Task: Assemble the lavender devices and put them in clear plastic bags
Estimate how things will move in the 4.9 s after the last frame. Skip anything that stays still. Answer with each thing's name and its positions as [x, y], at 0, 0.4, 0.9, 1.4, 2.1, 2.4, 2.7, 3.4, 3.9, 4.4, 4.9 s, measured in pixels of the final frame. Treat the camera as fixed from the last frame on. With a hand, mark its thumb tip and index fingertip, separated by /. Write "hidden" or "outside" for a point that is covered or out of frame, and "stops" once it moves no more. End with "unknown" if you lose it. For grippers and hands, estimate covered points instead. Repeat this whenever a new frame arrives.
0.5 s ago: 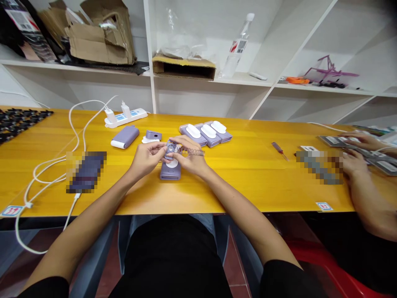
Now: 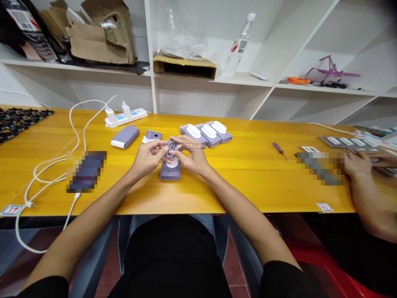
small lavender plastic plate: [171, 149] [171, 148] [171, 149] [172, 149] [172, 148] [172, 148] [173, 149] [166, 145] [166, 145] [162, 144] [161, 142]
metal coil spring: [191, 146] [193, 144] [192, 141] [187, 139] [181, 143] [187, 140] [188, 137] [189, 138] [189, 139] [181, 138] [179, 140]
left hand: [174, 148]/[172, 146] [173, 150]/[168, 146] [173, 148]/[169, 146] [173, 149]/[174, 146] [173, 152]/[172, 146] [174, 150]/[172, 144] [174, 149]/[172, 144] [173, 152]/[169, 139] [173, 149]/[171, 141] [169, 143]/[164, 139] [169, 143]/[163, 138]
right hand: [170, 151]/[168, 140] [171, 151]/[169, 142] [170, 151]/[172, 145] [170, 150]/[173, 146] [172, 151]/[171, 145] [172, 149]/[173, 145] [173, 147]/[176, 143] [180, 142]/[182, 141] [172, 147]/[175, 145] [178, 143]/[185, 154] [185, 149]/[182, 145]

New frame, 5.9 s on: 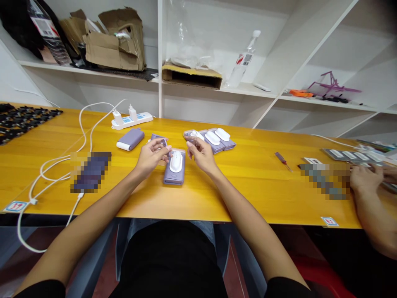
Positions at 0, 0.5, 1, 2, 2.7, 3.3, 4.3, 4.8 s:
small lavender plastic plate: [166, 147] [167, 148] [168, 147] [169, 149] [170, 149] [170, 149] [175, 155] [175, 155]
metal coil spring: [192, 138] [193, 141] [194, 145] [190, 152] [189, 154] [188, 154] [184, 157] [185, 156]
left hand: [174, 148]/[168, 141] [175, 149]/[169, 142] [177, 150]/[171, 143] [178, 153]/[173, 143] [179, 152]/[174, 144] [179, 153]/[174, 143] [182, 156]/[181, 159] [179, 155]/[178, 158]

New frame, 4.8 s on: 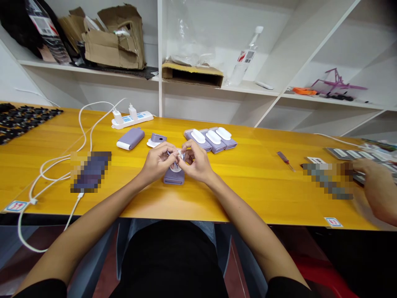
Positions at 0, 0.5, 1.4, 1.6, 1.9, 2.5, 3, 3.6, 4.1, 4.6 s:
small lavender plastic plate: [176, 155] [176, 154] [174, 149] [171, 147] [168, 147] [178, 148] stops
left hand: [179, 154]/[178, 157] [179, 155]/[178, 158] [178, 154]/[175, 146] [177, 151]/[175, 142] [169, 144]/[170, 137] [178, 155]/[181, 143] [180, 157]/[182, 153] stops
right hand: [178, 158]/[182, 154] [179, 160]/[181, 160] [180, 155]/[178, 155] [178, 157]/[176, 156] [177, 158]/[175, 157] [175, 159]/[172, 158] [178, 157]/[176, 155] [182, 152]/[181, 152] [183, 153]/[180, 153] [181, 155]/[178, 154]

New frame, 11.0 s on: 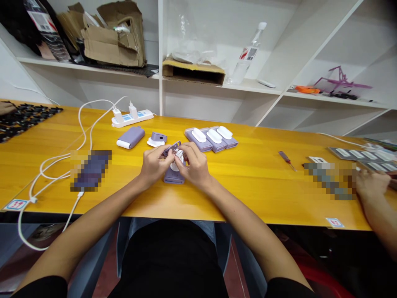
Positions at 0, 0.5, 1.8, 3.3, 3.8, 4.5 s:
left hand: [171, 151]/[174, 149] [173, 152]/[177, 149] [179, 153]/[180, 144] [175, 150]/[180, 146] [178, 153]/[182, 154] [175, 151]/[179, 153]

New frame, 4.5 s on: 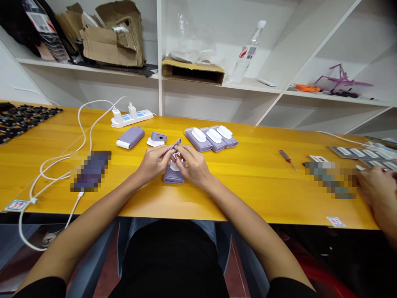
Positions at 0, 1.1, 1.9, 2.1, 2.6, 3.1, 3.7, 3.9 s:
metal coil spring: [180, 155] [185, 153] [188, 151] [188, 152] [188, 155] [188, 154] stops

